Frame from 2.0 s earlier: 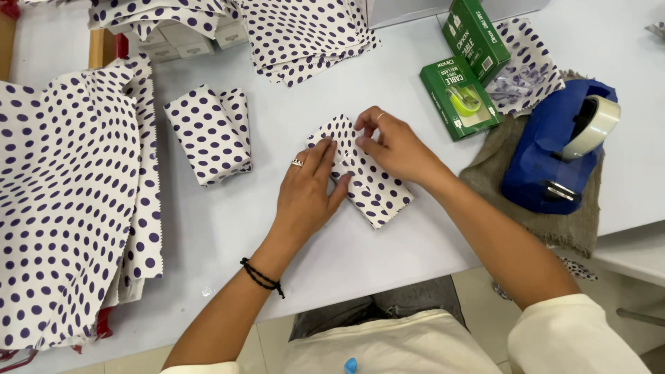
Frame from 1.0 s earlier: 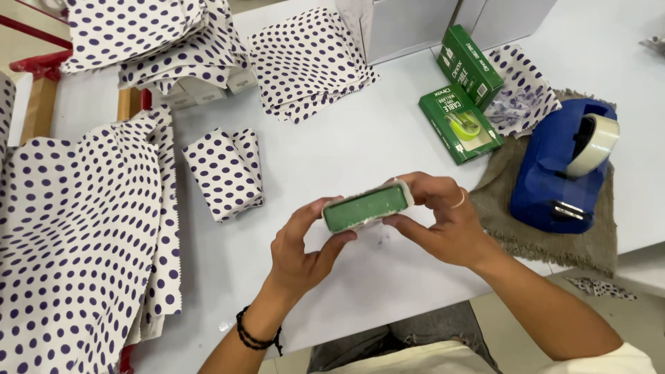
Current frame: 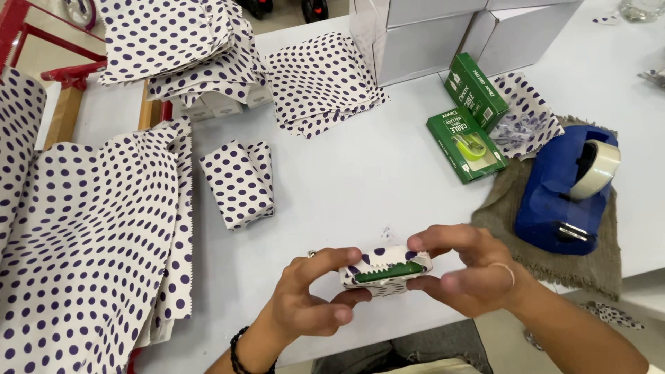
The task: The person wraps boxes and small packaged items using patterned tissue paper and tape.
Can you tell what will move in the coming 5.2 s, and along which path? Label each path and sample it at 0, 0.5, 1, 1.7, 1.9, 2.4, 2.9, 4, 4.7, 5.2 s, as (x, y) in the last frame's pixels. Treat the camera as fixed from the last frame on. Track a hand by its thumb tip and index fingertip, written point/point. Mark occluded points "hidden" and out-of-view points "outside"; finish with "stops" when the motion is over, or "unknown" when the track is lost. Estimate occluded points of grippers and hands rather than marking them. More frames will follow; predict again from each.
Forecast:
green box wrapped in polka-dot paper: (386, 270) (389, 261) (396, 262) (489, 314) (514, 309) (520, 323) (537, 334) (465, 280) (418, 262) (405, 268)
strip of clear tape: hidden hidden hidden hidden (566, 209) (574, 219) (586, 221) (569, 241) (482, 242) (422, 256)
left hand: (360, 285)/(346, 309) (348, 272)/(373, 275) (343, 276)/(388, 271) (490, 285)/(507, 256) (516, 288)/(531, 255) (521, 299)/(536, 270) (536, 317)/(550, 290) (430, 283)/(437, 269) (400, 265)/(412, 253) (400, 272)/(405, 261)
right hand: (414, 277)/(444, 280) (416, 271)/(413, 261) (423, 274)/(429, 257) (578, 214)/(566, 222) (570, 219)/(568, 218) (585, 229)/(578, 226) (587, 242)/(581, 250) (566, 237)/(556, 255) (487, 249)/(485, 243) (425, 254)/(438, 274)

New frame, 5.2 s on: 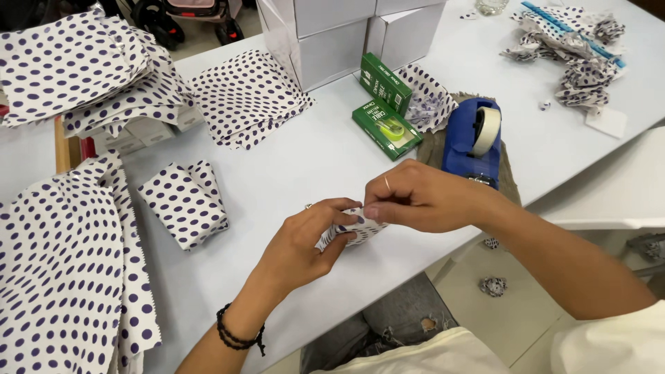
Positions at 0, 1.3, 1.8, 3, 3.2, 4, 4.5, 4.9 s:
green box wrapped in polka-dot paper: (353, 228) (360, 226) (361, 228) (358, 214) (361, 224) (335, 199) (320, 207) (328, 206)
left hand: (352, 236)/(352, 223) (355, 239)/(352, 233) (354, 239)/(351, 234) (326, 231)/(358, 216) (343, 230)/(333, 195) (285, 198)/(261, 169) (281, 225)/(251, 202) (305, 237)/(283, 210)
right hand: (365, 208)/(380, 223) (371, 216)/(375, 193) (371, 218)/(387, 195) (392, 213)/(382, 206) (398, 251)/(379, 176) (407, 221)/(398, 172) (364, 209)/(363, 210) (369, 200)/(378, 187)

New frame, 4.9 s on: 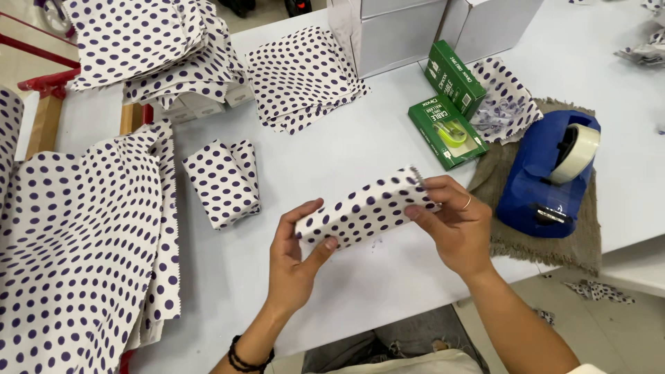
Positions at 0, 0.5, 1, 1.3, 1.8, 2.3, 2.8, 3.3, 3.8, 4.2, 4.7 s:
green box wrapped in polka-dot paper: (364, 212) (363, 231) (353, 230) (351, 232) (350, 238) (346, 246) (349, 243) (349, 240) (359, 238) (471, 285) (473, 291)
left hand: (333, 240)/(316, 207) (339, 256)/(324, 232) (328, 247)/(323, 234) (333, 252)/(327, 239) (338, 248)/(343, 244) (341, 243)/(347, 232) (347, 258)/(342, 244) (332, 200)/(327, 191) (342, 191)/(341, 190) (490, 243)/(493, 233) (499, 255)/(503, 245)
right hand: (411, 213)/(423, 201) (382, 244)/(409, 206) (377, 238)/(383, 216) (371, 243)/(372, 223) (367, 236)/(368, 234) (362, 239)/(356, 229) (362, 252)/(359, 239) (419, 190)/(406, 191) (457, 239)/(459, 230) (563, 227)/(566, 231) (593, 193)/(572, 209)

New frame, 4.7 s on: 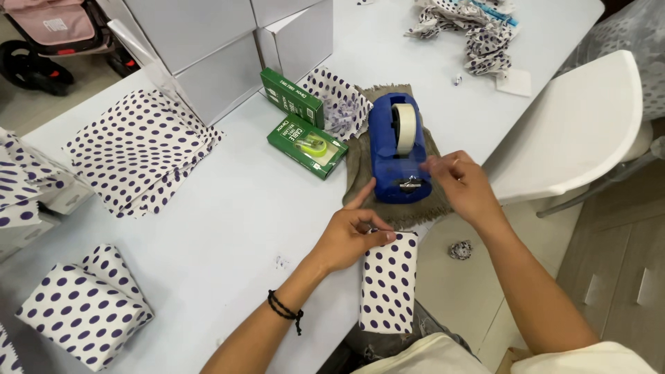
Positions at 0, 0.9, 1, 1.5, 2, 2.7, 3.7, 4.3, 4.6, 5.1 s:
green box wrapped in polka-dot paper: (389, 282) (399, 287) (397, 287) (338, 302) (293, 310) (292, 346) outside (303, 346) (261, 324) (254, 335)
strip of clear tape: (416, 159) (416, 192) (418, 196) (412, 191) (352, 231) (297, 288) (300, 313) (307, 292) (337, 296) (268, 302)
left hand: (393, 240)/(392, 229) (400, 244)/(401, 236) (399, 244)/(399, 236) (332, 258)/(329, 248) (284, 294)/(287, 297) (284, 306)/(287, 280) (304, 336)/(319, 309) (289, 328)/(321, 312) (269, 327)/(253, 348) (275, 326)/(234, 359)
right hand: (431, 157)/(426, 174) (425, 195)/(417, 211) (425, 198)/(422, 211) (408, 191)/(402, 210) (356, 246)/(348, 240) (317, 286)/(289, 225) (311, 316)/(300, 314) (315, 281)/(311, 277) (347, 263)/(369, 242) (280, 292)/(269, 292)

